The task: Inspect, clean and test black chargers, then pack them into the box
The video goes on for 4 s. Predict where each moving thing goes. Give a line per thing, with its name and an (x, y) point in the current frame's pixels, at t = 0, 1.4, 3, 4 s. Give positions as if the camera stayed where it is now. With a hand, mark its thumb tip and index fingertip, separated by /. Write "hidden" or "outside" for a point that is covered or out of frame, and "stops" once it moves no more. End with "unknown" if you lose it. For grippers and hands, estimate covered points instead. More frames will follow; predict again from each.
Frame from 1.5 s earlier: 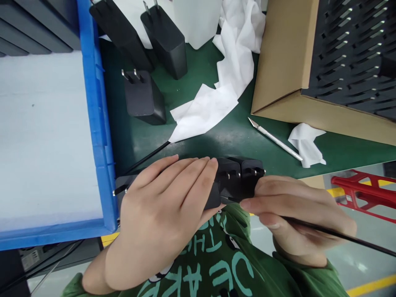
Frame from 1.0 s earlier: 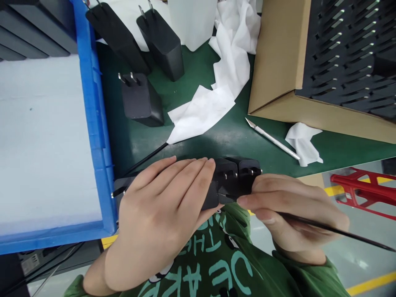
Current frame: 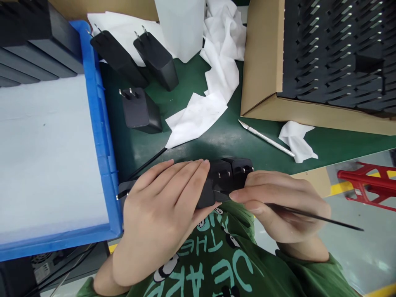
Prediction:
group of three black chargers: (127, 189) (127, 188) (155, 190) (155, 190)
left hand: (221, 195)/(209, 166) (216, 191)/(209, 166) (210, 207)/(215, 190) (204, 213)/(207, 209)
right hand: (244, 201)/(236, 201) (243, 192)/(236, 190) unknown

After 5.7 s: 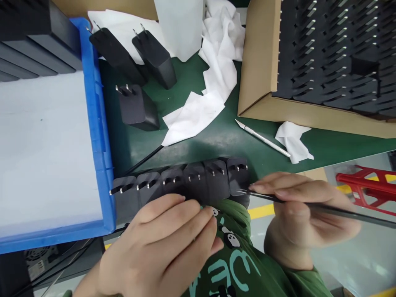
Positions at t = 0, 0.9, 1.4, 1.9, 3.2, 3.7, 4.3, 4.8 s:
black tweezers: (322, 208) (316, 209) (313, 206) (314, 207) (322, 211) (329, 207) (321, 220) (319, 218)
left hand: (213, 225)/(218, 218) (218, 213)/(219, 209) (218, 216)/(218, 208) (217, 214)/(218, 208) (224, 222)/(229, 211) (229, 223)/(234, 218) (224, 216)/(223, 210) (223, 215)/(224, 208)
right hand: (279, 202)/(276, 196) (264, 206)/(263, 195) (263, 203)/(266, 195) (261, 207)/(266, 194) (275, 220)/(274, 203) (295, 213)/(293, 197) (266, 222)/(270, 203) (263, 219)/(268, 201)

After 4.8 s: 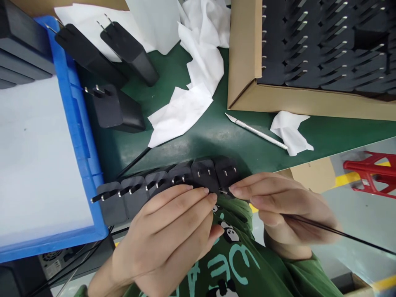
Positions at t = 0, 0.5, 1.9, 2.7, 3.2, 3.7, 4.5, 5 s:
black tweezers: (308, 222) (308, 222) (352, 206) (353, 211) (351, 210) (309, 228) (308, 224) (308, 222)
left hand: (213, 217)/(214, 210) (213, 220)/(211, 212) (213, 222)/(224, 210) (212, 214)/(221, 210) (213, 211)/(221, 211) (209, 223)/(218, 214) stops
right hand: (250, 222)/(253, 204) (249, 222)/(251, 207) (351, 207)/(320, 195) (344, 211)/(319, 200) (342, 212)/(316, 200) (249, 219)/(255, 208) (250, 219)/(250, 207) (252, 213)/(249, 206)

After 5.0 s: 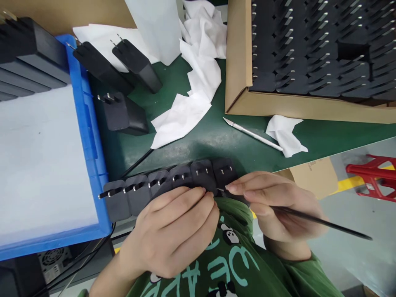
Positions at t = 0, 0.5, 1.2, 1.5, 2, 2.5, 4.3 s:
black tweezers: (295, 213) (333, 207) (344, 201) (340, 199) (297, 180) (224, 162) (284, 190)
left hand: (210, 216)/(215, 211) (207, 213)/(217, 208) (210, 209)/(216, 209) (209, 209)/(215, 209) (222, 257)/(224, 257) (199, 214)/(202, 203) (211, 196)/(212, 182)
right hand: (246, 208)/(242, 200) (302, 204)/(287, 195) (321, 194)/(310, 187) (312, 190)/(306, 187) (263, 165)/(263, 160) (243, 175)/(227, 160) (250, 196)/(254, 177)

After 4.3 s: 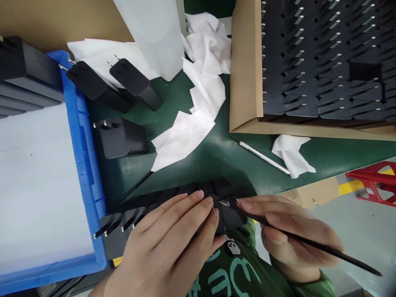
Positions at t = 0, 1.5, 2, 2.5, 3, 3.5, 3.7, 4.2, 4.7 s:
black tweezers: (300, 238) (297, 229) (243, 192) (214, 172) stops
group of three black chargers: (135, 219) (135, 219) (135, 219) (135, 219) (135, 219) (135, 219) (139, 229) (141, 224) (143, 224)
group of three black chargers: (207, 195) (207, 195) (207, 195) (207, 195) (207, 195) (211, 210) (212, 204) (207, 207) (209, 205)
left hand: (217, 229)/(218, 214) (215, 231)/(219, 217) outside/(231, 288) (124, 257)/(31, 244) (111, 251)/(66, 216) (140, 248)/(98, 224) (162, 246)/(150, 227) (165, 241)/(158, 224) (165, 239)/(159, 221)
right hand: (261, 236)/(266, 218) (259, 227)/(264, 213) unknown

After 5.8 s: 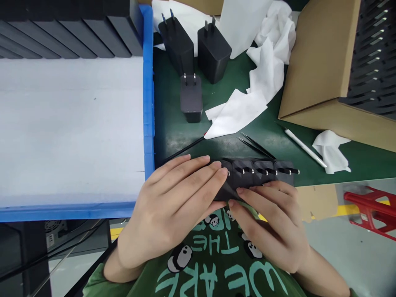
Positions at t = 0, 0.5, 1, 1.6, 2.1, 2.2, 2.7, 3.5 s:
group of three black chargers: (201, 180) (202, 180) (200, 179) (200, 179) (200, 179) (200, 179) (200, 179) (192, 177)
group of three black chargers: (264, 175) (263, 175) (265, 180) (265, 180) (265, 180) (265, 180) (265, 180) (315, 180)
left hand: (218, 198)/(224, 175) (218, 196)/(224, 173) (185, 210)/(200, 203) (221, 215)/(232, 209) (231, 219)/(234, 214) (226, 208)/(235, 197) (139, 239)/(146, 243) unknown
right hand: (238, 208)/(230, 208) (237, 210)/(226, 208) (342, 199)/(379, 195) (264, 192)/(273, 181) (265, 192)/(276, 179) (266, 193)/(275, 178) (253, 208)/(285, 157) (312, 221)/(333, 134)

